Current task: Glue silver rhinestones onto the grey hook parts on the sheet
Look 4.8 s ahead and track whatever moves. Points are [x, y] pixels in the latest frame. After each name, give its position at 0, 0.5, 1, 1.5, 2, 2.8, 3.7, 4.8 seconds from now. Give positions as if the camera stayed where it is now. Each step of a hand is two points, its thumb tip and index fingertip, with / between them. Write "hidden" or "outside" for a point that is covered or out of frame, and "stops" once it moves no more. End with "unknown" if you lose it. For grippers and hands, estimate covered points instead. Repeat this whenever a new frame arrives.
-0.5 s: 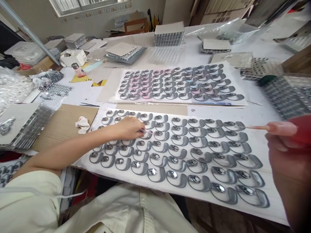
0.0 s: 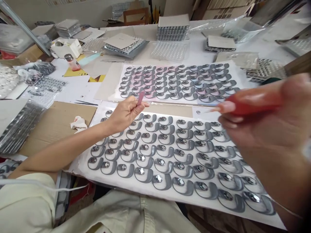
red glue squeeze bottle: hidden hidden [164, 101] [160, 107] [161, 107] [162, 107] stops
pink rhinestone picker pen: [141, 98] [137, 128] [139, 140] [141, 146] [141, 147] [140, 146] [140, 145] [137, 144]
left hand: [146, 104]/[148, 108] [144, 125]/[149, 123] [144, 131]/[147, 131] [144, 134]/[148, 134] [144, 134]/[147, 135] [144, 134]/[147, 134] [144, 134]/[147, 133] [142, 132]/[145, 134]

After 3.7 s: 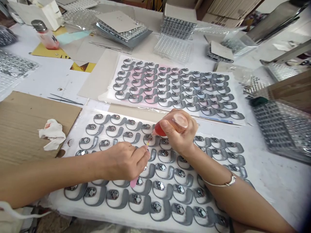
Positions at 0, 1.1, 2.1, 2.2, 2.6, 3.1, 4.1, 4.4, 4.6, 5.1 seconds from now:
red glue squeeze bottle: [171, 125] [173, 128] [172, 133] [172, 133] [171, 133] [171, 133] [195, 98] [176, 106] [171, 111] [165, 113]
pink rhinestone picker pen: [138, 171] [135, 168] [131, 156] [131, 156] [131, 148] [130, 146] [129, 136] [130, 145] [132, 152] [133, 155]
left hand: [144, 155]/[147, 153] [142, 153]/[144, 152] [136, 148]/[143, 148] [138, 147]/[143, 148] [142, 145]/[146, 145] [142, 144]/[145, 145] [140, 134]/[144, 132] [136, 137]/[144, 136] [138, 139]/[143, 139] [140, 140]/[141, 141]
right hand: [160, 119]/[165, 124] [159, 125]/[165, 126] [156, 130]/[163, 130] [156, 130]/[162, 130] [155, 130]/[161, 129] [155, 129]/[160, 129] [204, 80]/[198, 93] [175, 93]/[173, 107] [162, 104]/[165, 110] [154, 108]/[160, 112]

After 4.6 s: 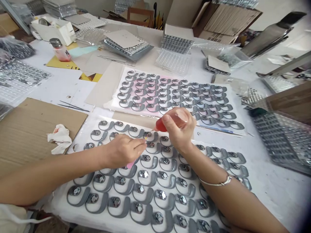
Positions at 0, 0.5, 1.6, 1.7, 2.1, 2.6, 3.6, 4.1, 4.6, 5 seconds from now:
red glue squeeze bottle: [172, 120] [166, 122] [166, 122] [169, 121] [169, 121] [168, 121] [169, 123] [173, 124] [170, 123] [170, 123]
right hand: [163, 114]/[166, 119] [156, 117]/[162, 121] [158, 117]/[162, 122] [161, 116]/[163, 121] [161, 115]/[164, 120] [160, 116]/[162, 122] [159, 118]/[163, 121] [162, 119]/[167, 122] [161, 118]/[165, 122] [159, 119]/[164, 122]

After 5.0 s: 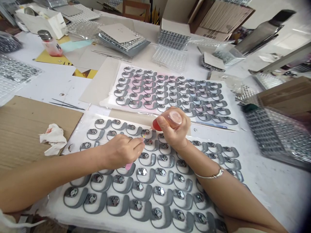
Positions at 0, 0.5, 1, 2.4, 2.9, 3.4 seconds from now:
red glue squeeze bottle: [168, 120] [168, 122] [167, 124] [170, 122] [172, 122] [175, 121]
pink rhinestone picker pen: [133, 159] [133, 158] [130, 156] [128, 141] [113, 107] hidden
left hand: [140, 146]/[141, 146] [139, 145]/[141, 146] [135, 145]/[142, 144] [139, 138]/[143, 139] [128, 109]/[125, 120] unknown

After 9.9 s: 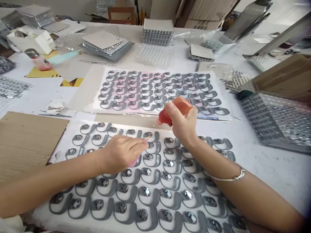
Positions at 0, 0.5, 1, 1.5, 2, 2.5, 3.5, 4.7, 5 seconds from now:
red glue squeeze bottle: [174, 111] [169, 118] [164, 119] [162, 120] [163, 119] [168, 120] [165, 121] stops
pink rhinestone picker pen: [137, 155] [139, 158] [144, 148] stops
left hand: [141, 147]/[149, 147] [143, 150]/[146, 149] [143, 153]/[146, 151] stops
right hand: [166, 102]/[169, 114] [158, 111]/[162, 120] [154, 115]/[158, 124] [153, 114]/[157, 124] [153, 115]/[157, 123] [158, 116]/[161, 123] [155, 116]/[159, 122] stops

